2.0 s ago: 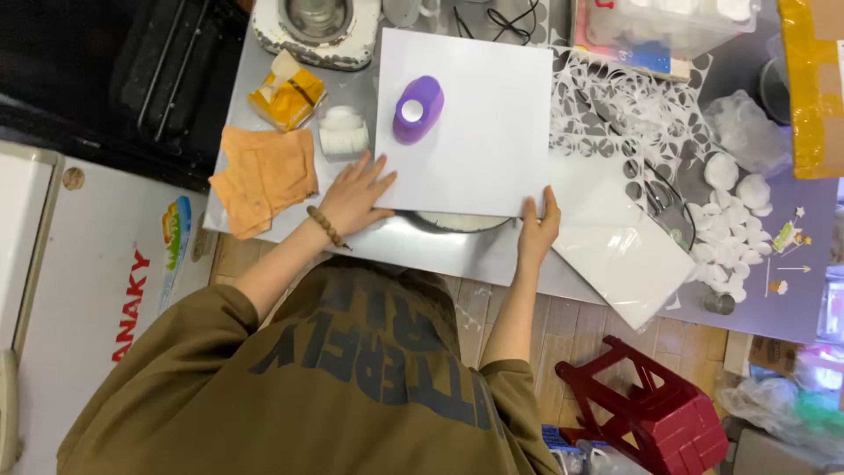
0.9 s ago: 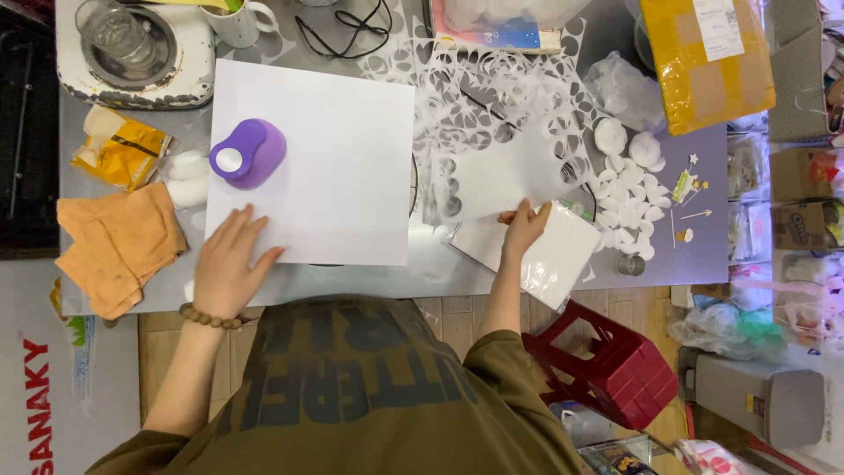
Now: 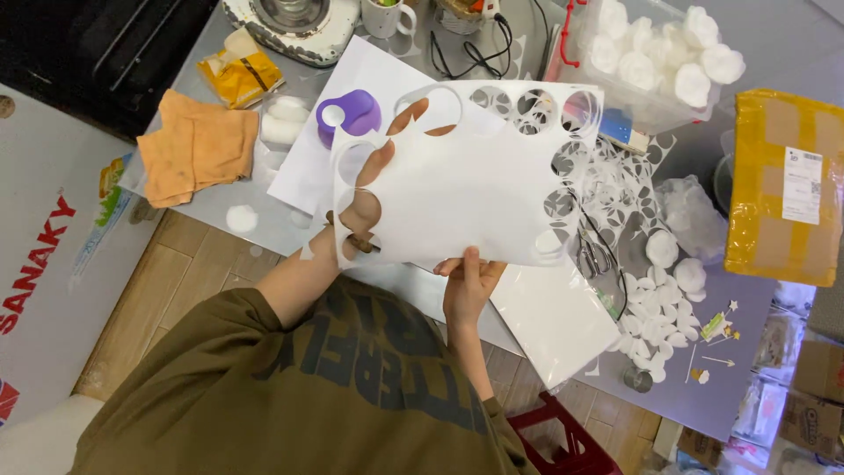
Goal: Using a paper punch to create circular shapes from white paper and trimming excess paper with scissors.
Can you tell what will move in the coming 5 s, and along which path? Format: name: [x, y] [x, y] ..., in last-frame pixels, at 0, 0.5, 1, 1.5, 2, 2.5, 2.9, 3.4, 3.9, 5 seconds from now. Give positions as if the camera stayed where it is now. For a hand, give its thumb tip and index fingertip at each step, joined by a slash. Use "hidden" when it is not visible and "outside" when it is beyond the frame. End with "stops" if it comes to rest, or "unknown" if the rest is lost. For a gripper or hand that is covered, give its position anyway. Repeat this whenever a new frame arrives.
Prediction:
white paper sheet with punched holes: [462, 178] [428, 197] [417, 219] [412, 222] [412, 219] [444, 225] [435, 236] [478, 194] [477, 202] [453, 207]
left hand: [391, 143]/[425, 105] [373, 190]/[410, 162] [368, 184]/[386, 180] [381, 204]/[401, 182] [390, 205]/[402, 194] [408, 188]/[423, 179] [403, 200]/[421, 192] [392, 170]/[421, 154] [357, 202]/[394, 154] [391, 149]/[395, 116]
right hand: [474, 247]/[493, 230] [455, 253]/[456, 246] [497, 245]/[492, 229] [490, 238]/[485, 233] [469, 235]/[477, 240] [530, 295]/[511, 232] [510, 278]/[499, 232] [505, 259]/[510, 242] [487, 260]/[489, 255] [520, 260]/[505, 223]

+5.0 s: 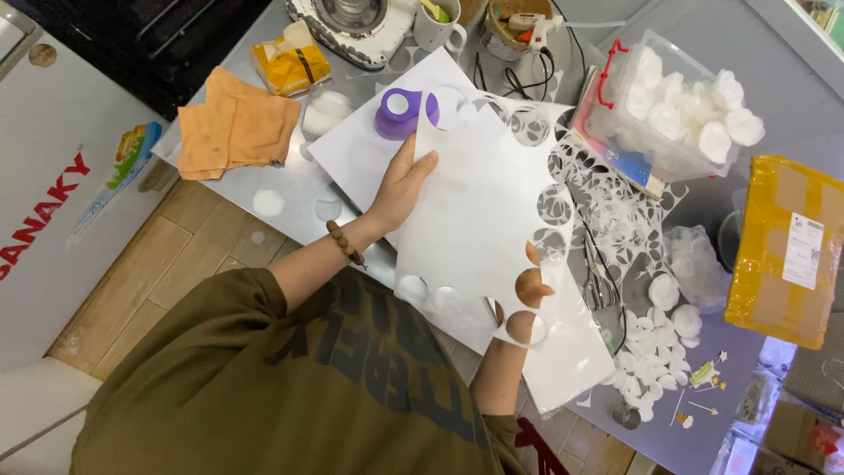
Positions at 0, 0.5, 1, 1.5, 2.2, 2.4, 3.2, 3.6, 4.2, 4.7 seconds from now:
purple paper punch: [404, 113] [404, 113] [404, 113] [426, 161] [437, 170] [439, 173] [443, 166] [439, 173] stops
white paper sheet with punched holes: [481, 218] [474, 235] [456, 247] [471, 241] [454, 237] [447, 239] [436, 243] [430, 244] [444, 224] [454, 209]
left hand: [433, 154]/[439, 123] [450, 159]/[475, 142] [451, 139]/[457, 143] [427, 173]/[440, 148] [434, 180]/[445, 161] [438, 190]/[447, 160] [446, 186]/[460, 150] [437, 193]/[450, 158] [440, 194]/[467, 138] [442, 192]/[463, 146]
right hand: [536, 277]/[524, 241] [493, 264]/[489, 253] [474, 265]/[481, 283] [482, 257]/[490, 267] [467, 250]/[475, 259] [460, 246]/[464, 246] [455, 252]/[458, 260] [447, 263]/[446, 264] [463, 233]/[463, 234] [471, 220]/[469, 219]

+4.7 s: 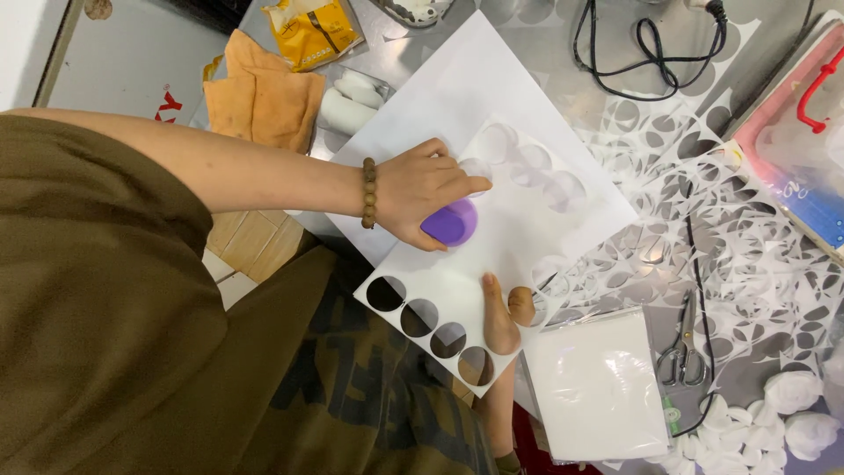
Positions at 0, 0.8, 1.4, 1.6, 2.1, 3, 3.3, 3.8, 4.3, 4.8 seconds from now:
purple paper punch: [448, 219] [450, 224] [442, 225] [440, 224] [439, 227] [432, 225] [425, 227] [389, 223] [342, 291] [342, 291]
white paper sheet with punched holes: [475, 251] [478, 255] [484, 245] [489, 239] [505, 220] [507, 214] [533, 204] [616, 292] [500, 324] [479, 317]
left hand: [440, 246]/[484, 185] [441, 242]/[464, 208] [437, 237]/[480, 191] [437, 238]/[480, 191] [435, 242]/[477, 198] [429, 237]/[449, 196] [430, 236]/[452, 204] [417, 234]/[440, 190] [439, 381]/[458, 331] [459, 363]/[458, 357]
right hand: [489, 275]/[494, 266] [489, 277]/[492, 281] [491, 268]/[497, 289] [490, 260]/[480, 269] [505, 248]/[508, 269] [503, 243]/[513, 272] [517, 239]/[522, 261] [597, 318]/[619, 307] [521, 345]/[548, 319] [504, 368]/[520, 325]

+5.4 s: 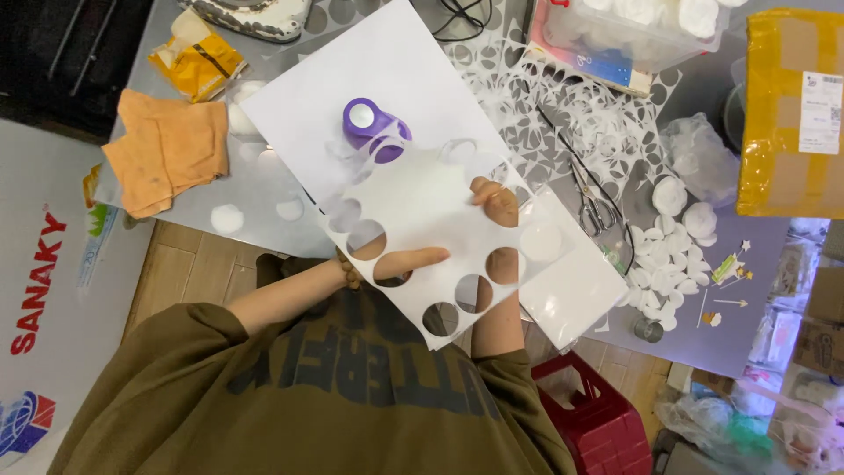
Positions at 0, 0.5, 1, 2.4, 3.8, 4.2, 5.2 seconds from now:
white paper sheet with punched holes: [425, 231] [370, 161] [400, 108] [321, 63] [398, 88] [405, 97] [427, 124]
metal scissors: [591, 205] [583, 217] [618, 235] [479, 257] [452, 237] [465, 237] [490, 221]
left hand: [443, 254]/[441, 250] [410, 192]/[407, 207] [453, 140]/[466, 153] [429, 130]/[449, 154] [360, 209]/[377, 213] [357, 238]/[372, 237] [360, 276]/[373, 267]
right hand: [489, 206]/[471, 191] [594, 232]/[603, 212] [612, 253]/[629, 235] [456, 274]/[478, 251] [432, 262]/[435, 226] [442, 229]/[438, 219] [459, 218]/[459, 205]

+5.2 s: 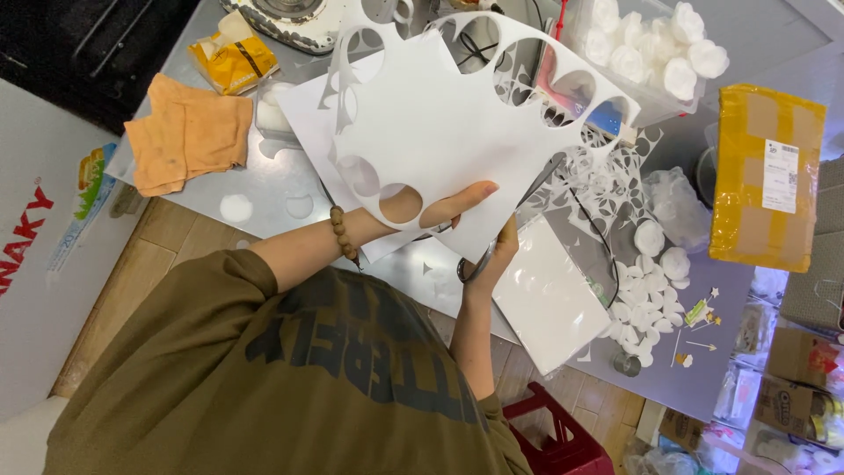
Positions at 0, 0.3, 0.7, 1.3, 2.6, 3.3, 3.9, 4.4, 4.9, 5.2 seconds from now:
white paper sheet with punched holes: [455, 132] [457, 138] [458, 155] [447, 114] [433, 106] [439, 121] [463, 145] [474, 166] [473, 177] [467, 195]
metal scissors: [508, 222] [511, 223] [522, 226] [525, 251] [455, 279] [477, 263] [488, 260] [505, 243] [514, 236] [520, 237]
left hand: [375, 265]/[384, 261] [381, 238]/[390, 234] [484, 200]/[485, 196] [458, 183]/[464, 176] [434, 148]/[445, 120] [440, 164]/[450, 140] [461, 194]/[485, 165] [465, 210]/[491, 182] [463, 224]/[488, 195] [463, 236]/[484, 215]
right hand: [480, 215]/[480, 205] [483, 214]/[482, 210] [488, 211]/[488, 210] [494, 273]/[499, 237] [445, 309]/[435, 270] [462, 286]/[456, 258] [463, 275]/[461, 256] [469, 251]/[471, 239] [477, 246]/[481, 230] [484, 247]/[487, 229]

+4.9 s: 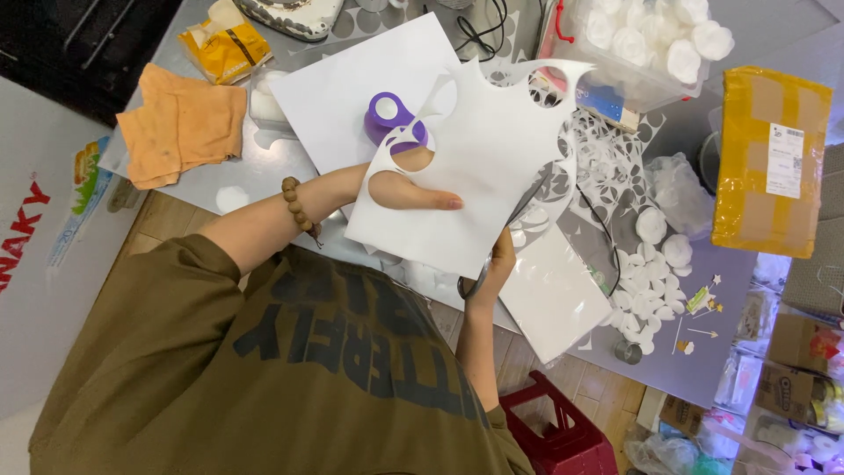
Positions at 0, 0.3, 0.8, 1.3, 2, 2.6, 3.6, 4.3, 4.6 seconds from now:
white paper sheet with punched holes: [468, 161] [462, 179] [464, 202] [429, 220] [506, 137] [423, 63] [453, 96] [470, 129] [471, 132]
metal scissors: [510, 222] [517, 223] [531, 225] [546, 226] [582, 233] [489, 236] [505, 213] [514, 236] [511, 244]
left hand: [458, 209]/[483, 180] [458, 221]/[480, 200] [459, 241]/[472, 224] [428, 244]/[456, 226] [499, 219]/[505, 200] [465, 116]/[472, 112] [485, 162]/[487, 168] [492, 192]/[497, 191] [494, 198]/[499, 195]
right hand: [473, 232]/[478, 217] [481, 234]/[484, 216] [489, 224]/[495, 213] [511, 229]/[520, 232] [555, 199]/[569, 200] [472, 267]/[473, 224] [484, 240]/[482, 205] [495, 215]/[495, 209] [498, 215]/[498, 212]

